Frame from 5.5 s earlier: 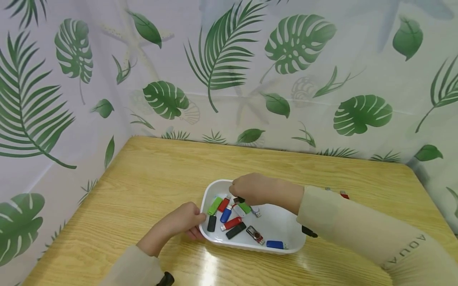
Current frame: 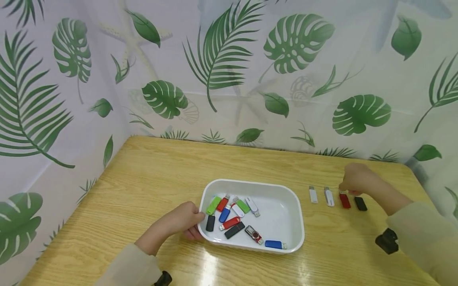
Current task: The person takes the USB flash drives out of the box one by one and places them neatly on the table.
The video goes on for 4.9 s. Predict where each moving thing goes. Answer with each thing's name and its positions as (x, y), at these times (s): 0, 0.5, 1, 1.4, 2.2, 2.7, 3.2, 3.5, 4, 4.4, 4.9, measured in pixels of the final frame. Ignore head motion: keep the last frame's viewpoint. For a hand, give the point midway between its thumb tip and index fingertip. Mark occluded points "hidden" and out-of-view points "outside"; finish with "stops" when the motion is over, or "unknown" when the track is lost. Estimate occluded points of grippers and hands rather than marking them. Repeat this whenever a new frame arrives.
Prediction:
bright red USB flash drive: (230, 223) (230, 223) (230, 223) (230, 223) (230, 223) (230, 223) (225, 226) (226, 227) (231, 217) (242, 213) (261, 206)
right hand: (339, 185) (314, 183) (296, 182) (277, 187) (244, 207) (236, 214) (234, 215) (233, 216) (237, 212) (251, 205) (270, 200)

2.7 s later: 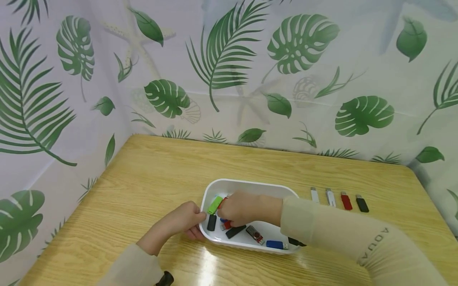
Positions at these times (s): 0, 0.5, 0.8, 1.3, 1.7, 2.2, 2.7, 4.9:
bright red USB flash drive: (228, 225) (227, 225) (227, 226) (232, 217) (244, 212) (263, 206) (294, 202) hidden
right hand: (237, 214) (236, 215) (234, 216) (238, 212) (253, 205) (272, 200) (300, 198) unknown

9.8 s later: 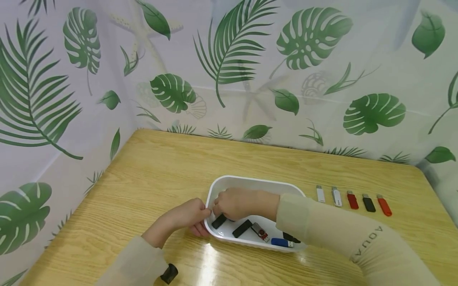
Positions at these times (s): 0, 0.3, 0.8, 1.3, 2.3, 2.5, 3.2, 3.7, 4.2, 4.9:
lime green USB flash drive: hidden hidden (233, 207) (234, 214) (228, 200) (231, 199) (254, 192) (288, 188) (319, 198) (326, 219)
right hand: (231, 208) (239, 209) (240, 194) (238, 199) (240, 197) (243, 196) (264, 193) (292, 187) (318, 195) (326, 213)

